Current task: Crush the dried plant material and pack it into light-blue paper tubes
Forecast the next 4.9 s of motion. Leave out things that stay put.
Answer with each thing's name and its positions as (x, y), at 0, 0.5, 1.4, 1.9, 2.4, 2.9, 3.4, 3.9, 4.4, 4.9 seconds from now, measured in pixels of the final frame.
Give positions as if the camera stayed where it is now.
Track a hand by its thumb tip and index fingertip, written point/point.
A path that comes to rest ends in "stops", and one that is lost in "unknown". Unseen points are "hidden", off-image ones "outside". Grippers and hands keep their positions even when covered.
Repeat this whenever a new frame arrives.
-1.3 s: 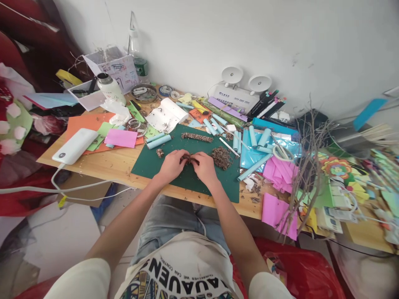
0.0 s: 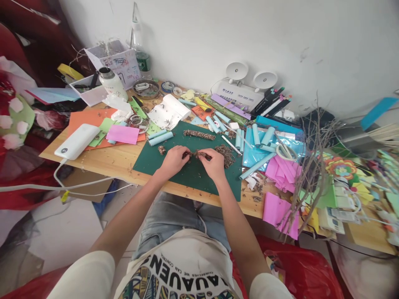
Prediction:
right hand: (199, 156)/(196, 153) (199, 152)/(198, 151) (203, 155)/(199, 150) (198, 158)/(195, 153) (195, 156)/(192, 154) (198, 158)/(195, 150) (199, 153)/(196, 152) (199, 157)/(191, 157) (199, 161)/(193, 156) (190, 167)/(191, 154)

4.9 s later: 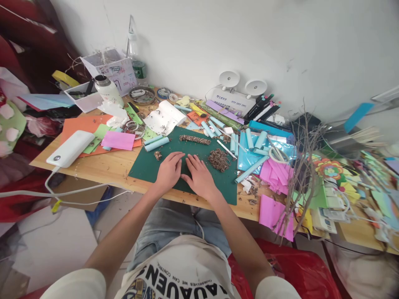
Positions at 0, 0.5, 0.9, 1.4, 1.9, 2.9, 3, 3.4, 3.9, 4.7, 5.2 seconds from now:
clump of dried brown plant material: (185, 163) (191, 162) (196, 163) (203, 164) (203, 163) (190, 160) (188, 159) (191, 160) (190, 161) (192, 163) (194, 160)
left hand: (179, 160)/(186, 155) (178, 165)/(184, 160) (199, 175)/(188, 157) (189, 162)/(191, 153) (198, 166)/(203, 160) (190, 157)/(189, 156) (189, 156)/(190, 156) (189, 158)/(191, 156) (187, 162)/(191, 159) (180, 157)/(189, 151) (189, 164)/(194, 158)
right hand: (186, 172)/(187, 159) (184, 174)/(188, 160) (218, 174)/(215, 166) (231, 153)/(226, 152) (204, 167)/(200, 161) (193, 157)/(190, 157) (193, 156)/(190, 155) (193, 157)/(191, 157) (196, 163)/(191, 160) (204, 161)/(197, 153) (193, 162)/(191, 157)

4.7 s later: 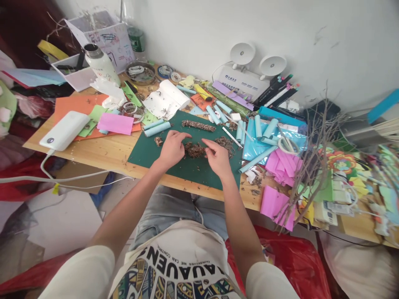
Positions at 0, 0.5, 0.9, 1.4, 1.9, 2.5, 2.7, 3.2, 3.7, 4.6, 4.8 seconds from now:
left hand: (181, 144)/(191, 138) (191, 151)/(196, 146) (195, 148)/(198, 140) (191, 145)/(195, 143) (196, 144)/(196, 143) (190, 155)/(194, 146) (193, 148)/(196, 143) (195, 144)/(197, 141) (187, 154)/(191, 145) (195, 143)/(192, 140) (194, 142)/(191, 140)
right hand: (207, 149)/(200, 141) (196, 150)/(194, 145) (201, 145)/(199, 142) (201, 147)/(199, 142) (200, 147)/(199, 139) (197, 153)/(193, 146) (199, 147)/(198, 143) (199, 145)/(197, 144) stops

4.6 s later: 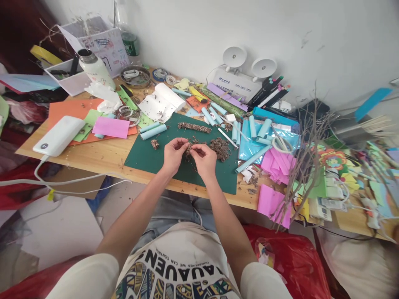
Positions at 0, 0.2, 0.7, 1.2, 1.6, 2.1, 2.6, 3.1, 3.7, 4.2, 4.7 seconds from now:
pile of crushed brown plant bits: (219, 149) (219, 149) (219, 149) (218, 148) (211, 148) (211, 147) (217, 148) stops
left hand: (191, 144)/(189, 141) (190, 143)/(187, 141) (186, 153)/(188, 142) (212, 150)/(206, 134) (178, 128)/(183, 126) (179, 136)/(184, 132) (206, 153)/(211, 144) (205, 151)/(209, 141) (203, 156)/(208, 141) (204, 154)/(208, 139) (211, 156)/(213, 140)
right hand: (193, 147)/(191, 146) (193, 147)/(191, 146) (206, 148)/(200, 146) (230, 139)/(226, 139) (211, 148)/(209, 142) (207, 148)/(204, 139) (226, 151)/(224, 144) (228, 144)/(223, 140) (227, 139)/(218, 135) (232, 142)/(226, 145) (229, 145)/(226, 145)

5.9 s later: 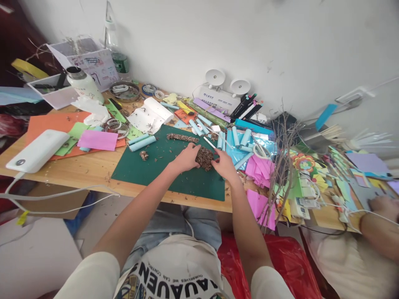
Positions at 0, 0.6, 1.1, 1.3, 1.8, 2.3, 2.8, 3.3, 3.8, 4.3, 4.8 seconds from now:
long strip of dried plant material: (183, 138) (183, 138) (183, 138) (183, 138) (183, 138) (183, 138) (183, 138) (184, 137) (180, 143) (178, 149) (160, 151)
left hand: (199, 166)/(201, 146) (191, 152)/(196, 149) (196, 153)/(198, 147) (195, 151)/(198, 147) (192, 151)/(194, 148) (185, 152)/(186, 146) (176, 140)/(181, 134) (174, 137)/(178, 136) (174, 146)/(179, 141) (180, 151)/(179, 145) (167, 150)/(165, 148)
right hand: (214, 160)/(213, 149) (219, 158)/(215, 153) (219, 154)/(212, 150) (218, 152)/(210, 149) (200, 157)/(199, 146) (195, 170)/(198, 151) (201, 167)/(204, 151) (209, 158)/(210, 146) (184, 146)/(182, 134) (181, 151)/(179, 146) (182, 156)/(179, 150)

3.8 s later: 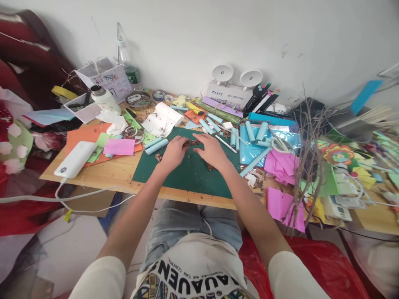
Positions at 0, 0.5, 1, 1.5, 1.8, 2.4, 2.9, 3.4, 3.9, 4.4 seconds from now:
long strip of dried plant material: (191, 144) (190, 150) (172, 153) (185, 170) (187, 162) (183, 153) (190, 156) (191, 159) (185, 157) (186, 157)
left hand: (185, 147)/(190, 142) (191, 152)/(191, 146) (179, 152)/(178, 151) (188, 173)/(187, 170) (186, 168)/(185, 170) (185, 149)/(187, 147) (194, 154)/(193, 154) (195, 158)/(194, 158) stops
right hand: (196, 147)/(192, 135) (192, 152)/(190, 147) (194, 156)/(191, 151) (179, 144)/(179, 146) (191, 157)/(190, 157) (187, 151)/(183, 151) (193, 157)/(192, 152) (197, 157)/(193, 159) (201, 160)/(196, 158) (194, 158)/(190, 156)

